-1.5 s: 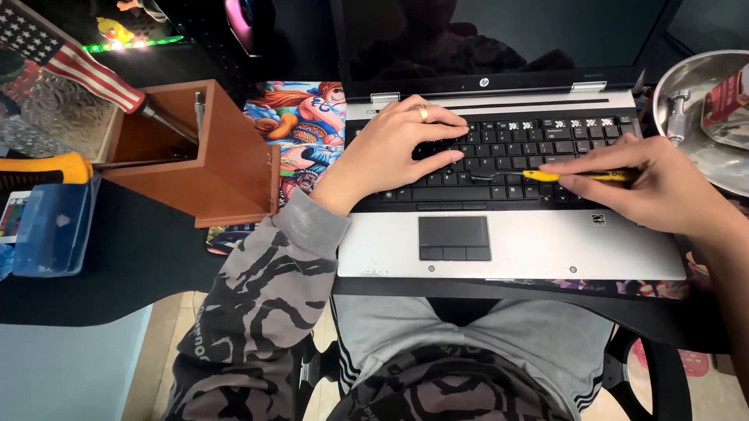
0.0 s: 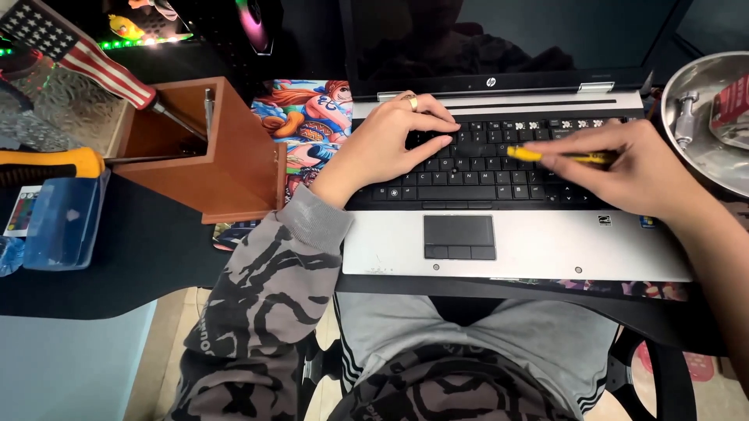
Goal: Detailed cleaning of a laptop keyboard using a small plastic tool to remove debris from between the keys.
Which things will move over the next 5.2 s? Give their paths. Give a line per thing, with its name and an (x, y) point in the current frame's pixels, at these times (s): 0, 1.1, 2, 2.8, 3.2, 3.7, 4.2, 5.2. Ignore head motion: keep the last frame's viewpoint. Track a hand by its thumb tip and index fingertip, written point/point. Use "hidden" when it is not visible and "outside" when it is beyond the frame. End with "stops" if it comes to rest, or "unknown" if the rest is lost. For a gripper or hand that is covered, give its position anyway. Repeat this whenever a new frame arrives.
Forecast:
yellow-handled cleaning brush: (542, 156) (549, 168) (560, 171) (546, 160) (530, 165) (531, 153) (523, 155) (519, 169)
right hand: (550, 164)/(527, 145) (562, 182)/(533, 166) (577, 177)/(551, 161) (558, 169)/(535, 153) (545, 170)/(521, 154) (541, 163)/(521, 144) (534, 166)/(510, 151) (534, 174)/(505, 158)

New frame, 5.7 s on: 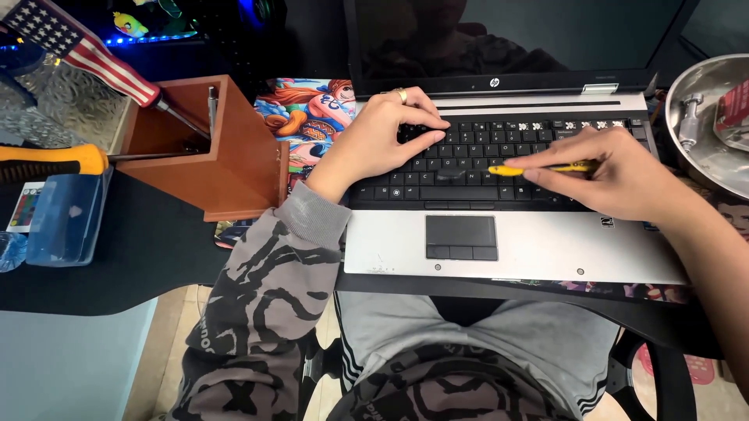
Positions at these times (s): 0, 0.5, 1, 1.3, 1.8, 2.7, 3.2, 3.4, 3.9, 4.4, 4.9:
yellow-handled cleaning brush: (520, 171) (524, 177) (526, 170) (526, 156) (502, 151) (497, 151) (495, 167) (496, 171) (494, 158) (491, 162) (492, 149)
left hand: (442, 135)/(447, 131) (441, 135)/(448, 131) (440, 134)/(447, 130) (438, 133)/(445, 130) (425, 130)/(432, 128) (416, 124)/(418, 126) stops
right hand: (531, 184)/(503, 167) (536, 183)/(509, 167) (541, 176)/(515, 159) (540, 166)/(515, 151) (515, 155)/(494, 137) (507, 160)/(485, 144) (507, 173)/(482, 156) (507, 178)/(479, 160) (506, 167)/(481, 151) (502, 167)/(478, 152) (501, 159)/(478, 142)

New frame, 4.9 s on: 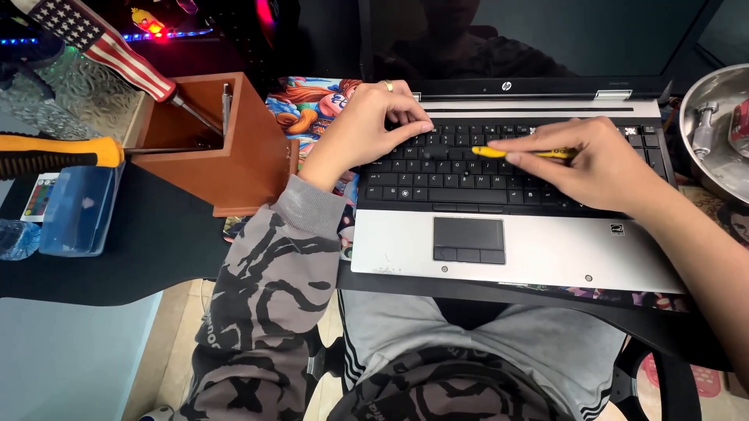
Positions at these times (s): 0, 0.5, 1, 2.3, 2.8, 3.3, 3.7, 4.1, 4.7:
yellow-handled cleaning brush: (504, 153) (505, 151) (512, 140) (531, 142) (540, 141) (544, 139) (552, 142) (557, 141) (568, 137)
right hand: (513, 163)/(491, 146) (514, 159)/(491, 139) (517, 150)/(500, 130) (541, 152)/(519, 133) (551, 147)/(531, 128) (556, 145)/(537, 128) (566, 148)/(546, 133) (572, 145)/(552, 131) (584, 143)/(563, 130)

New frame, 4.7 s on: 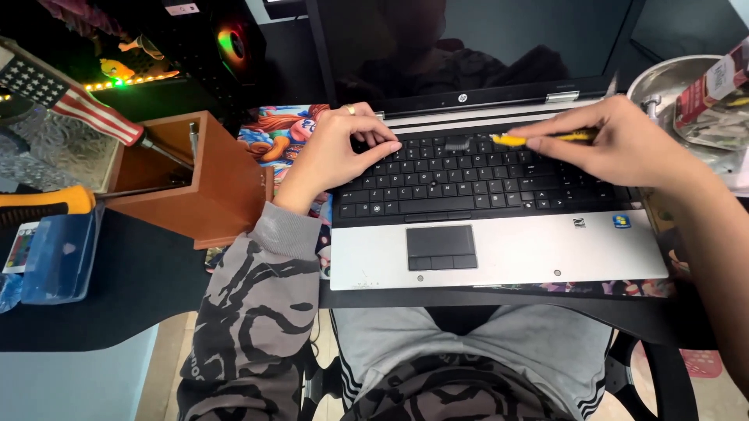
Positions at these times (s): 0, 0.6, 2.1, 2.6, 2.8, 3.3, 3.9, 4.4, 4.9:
yellow-handled cleaning brush: (522, 140) (525, 143) (543, 135) (545, 139) (548, 137) (558, 129) (574, 124) (579, 131) (573, 127)
right hand: (537, 145)/(517, 135) (539, 149)/(515, 136) (557, 141)/(535, 129) (559, 144)/(537, 131) (562, 141)/(540, 129) (573, 140)/(549, 127) (588, 135)/(565, 122) (596, 136)/(573, 122) (592, 135)/(571, 119)

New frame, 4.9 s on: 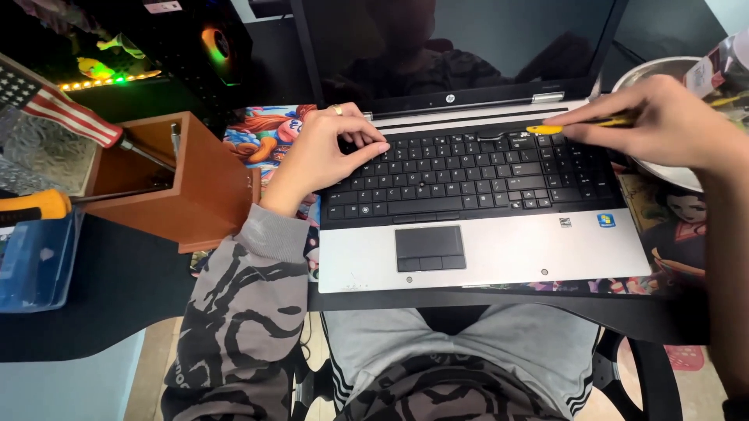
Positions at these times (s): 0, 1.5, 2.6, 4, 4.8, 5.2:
yellow-handled cleaning brush: (558, 129) (624, 122) (618, 168) (569, 189) (622, 188) (617, 196)
right hand: (576, 137)/(556, 121) (632, 130)/(615, 115) (621, 185)/(620, 166) (587, 205)/(582, 178) (631, 207)/(629, 181) (625, 217)/(621, 192)

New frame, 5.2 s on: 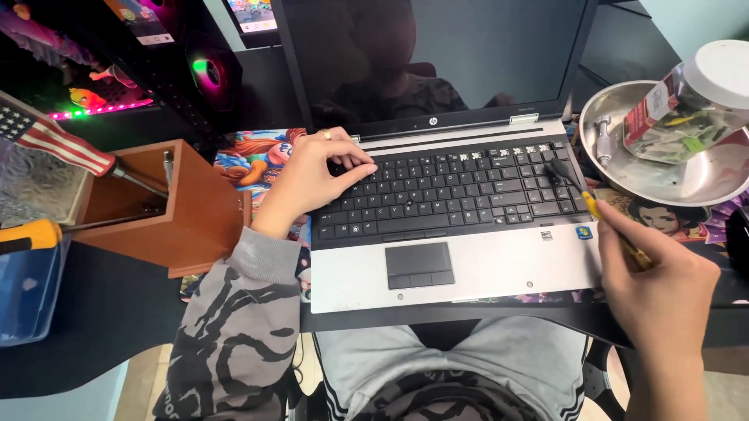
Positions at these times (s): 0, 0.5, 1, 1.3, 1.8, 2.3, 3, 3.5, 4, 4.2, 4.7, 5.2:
yellow-handled cleaning brush: (594, 210) (591, 216) (600, 223) (616, 223) (620, 237) (622, 245) (623, 223) (617, 219) (611, 212) (608, 212) (601, 192) (608, 215)
right hand: (603, 230)/(598, 207) (608, 236)/(604, 213) (615, 239)/(613, 215) (624, 243)/(621, 219) (630, 254)/(627, 227) (637, 260)/(637, 236) (640, 240)/(636, 214) (634, 235)/(633, 208) (624, 228)/(623, 204) (621, 231)/(619, 208) (614, 208)/(609, 188) (621, 234)/(617, 212)

